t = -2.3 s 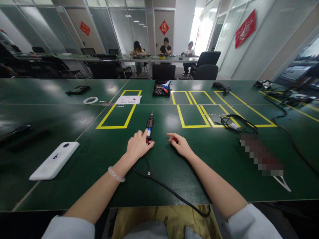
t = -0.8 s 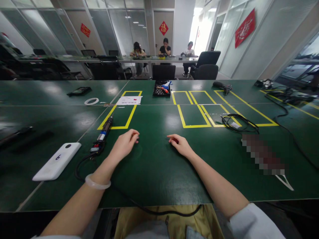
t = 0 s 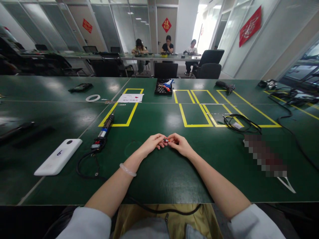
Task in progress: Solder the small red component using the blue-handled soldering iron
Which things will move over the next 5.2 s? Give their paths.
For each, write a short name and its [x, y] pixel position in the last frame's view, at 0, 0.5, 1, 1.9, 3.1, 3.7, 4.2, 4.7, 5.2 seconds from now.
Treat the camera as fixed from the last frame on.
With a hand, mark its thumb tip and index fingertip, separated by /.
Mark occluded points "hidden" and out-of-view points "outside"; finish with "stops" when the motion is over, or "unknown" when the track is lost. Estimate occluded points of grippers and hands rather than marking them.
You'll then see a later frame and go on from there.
blue and black corded soldering iron: [104, 132] [104, 132] [104, 132] hidden [162, 129] [163, 130] [162, 129] [144, 131] [102, 134]
left hand: [166, 137]/[167, 139] [168, 143]/[167, 140] [166, 144]/[166, 142] unknown

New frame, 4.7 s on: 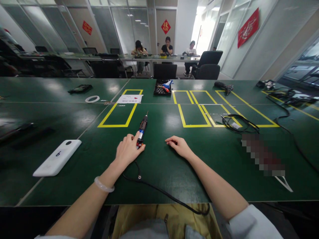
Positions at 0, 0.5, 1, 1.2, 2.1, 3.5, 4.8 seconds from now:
blue and black corded soldering iron: [142, 131] [101, 134] [101, 132] [95, 136] stops
left hand: [143, 144]/[139, 132] [102, 145]/[97, 138] [101, 144]/[97, 145] [109, 139]/[107, 138] [166, 141]/[166, 139] [166, 143]/[166, 141] [159, 136]/[162, 138]

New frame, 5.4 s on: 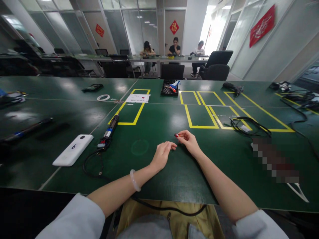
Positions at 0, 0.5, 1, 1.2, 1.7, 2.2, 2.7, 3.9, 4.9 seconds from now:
blue and black corded soldering iron: [109, 133] [109, 133] [114, 132] [120, 130] [160, 128] [171, 129] [170, 127] [117, 129] [115, 130]
left hand: [170, 144]/[177, 148] [122, 142]/[117, 130] [113, 148]/[112, 135] [121, 147]/[118, 133] [157, 146]/[157, 131] [170, 148]/[171, 132] [177, 139]/[170, 128] [119, 140]/[113, 131] [176, 138]/[178, 134]
right hand: [177, 138]/[179, 135] [177, 139]/[178, 136] [176, 139]/[177, 136] [176, 139]/[177, 136] [176, 139]/[177, 137] [176, 141]/[175, 139] [180, 140]/[175, 134] [179, 140]/[175, 139] [175, 142]/[173, 138]

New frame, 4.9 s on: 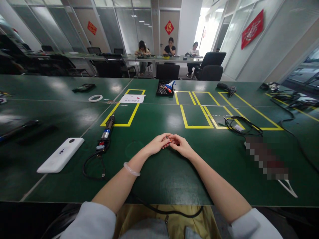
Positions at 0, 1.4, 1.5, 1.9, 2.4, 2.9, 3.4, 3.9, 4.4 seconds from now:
blue and black corded soldering iron: [107, 133] [107, 133] [107, 133] [107, 133] [107, 133] [108, 133] [149, 130] [165, 130] [167, 128]
left hand: [171, 139]/[174, 135] [168, 142]/[168, 143] [168, 142]/[168, 143] [168, 143]/[167, 145] [128, 142]/[122, 131] [112, 148]/[108, 131] [156, 147]/[153, 128] [169, 148]/[166, 129] [171, 143]/[167, 129]

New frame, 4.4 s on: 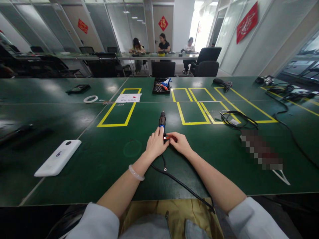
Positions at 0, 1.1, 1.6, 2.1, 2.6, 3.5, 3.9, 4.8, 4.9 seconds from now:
blue and black corded soldering iron: [162, 125] [128, 128] [97, 132] [94, 135] stops
left hand: [168, 140]/[163, 127] [134, 141]/[132, 130] [106, 143]/[102, 134] [115, 135]/[112, 136] [167, 135]/[169, 130] [166, 141]/[165, 140] [165, 142]/[165, 138] [164, 141]/[165, 140] [164, 140]/[165, 137]

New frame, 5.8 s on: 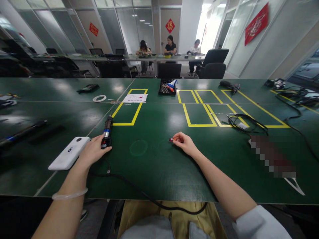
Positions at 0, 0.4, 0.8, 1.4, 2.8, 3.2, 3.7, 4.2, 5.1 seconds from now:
blue and black corded soldering iron: [107, 132] [108, 133] [136, 129] [171, 130] [157, 129] [119, 132] [103, 133] [102, 136] [102, 136]
small red component: [171, 140] [171, 139] [171, 138] [177, 137] [178, 140] [176, 141] [176, 142] [176, 141] [173, 140]
left hand: [111, 145]/[106, 134] [114, 148]/[110, 134] [139, 146]/[138, 132] [173, 149]/[172, 133] [161, 143]/[157, 130] [123, 144]/[118, 134] [107, 146]/[102, 141] [134, 134]/[133, 136] [174, 140]/[172, 141]
right hand: [173, 142]/[174, 139] [173, 141]/[173, 139] [173, 140]/[174, 138] [179, 139]/[178, 137] [180, 140]/[176, 138] [179, 141]/[175, 140] [178, 141]/[174, 141] [178, 141]/[174, 141] [173, 143]/[173, 140]

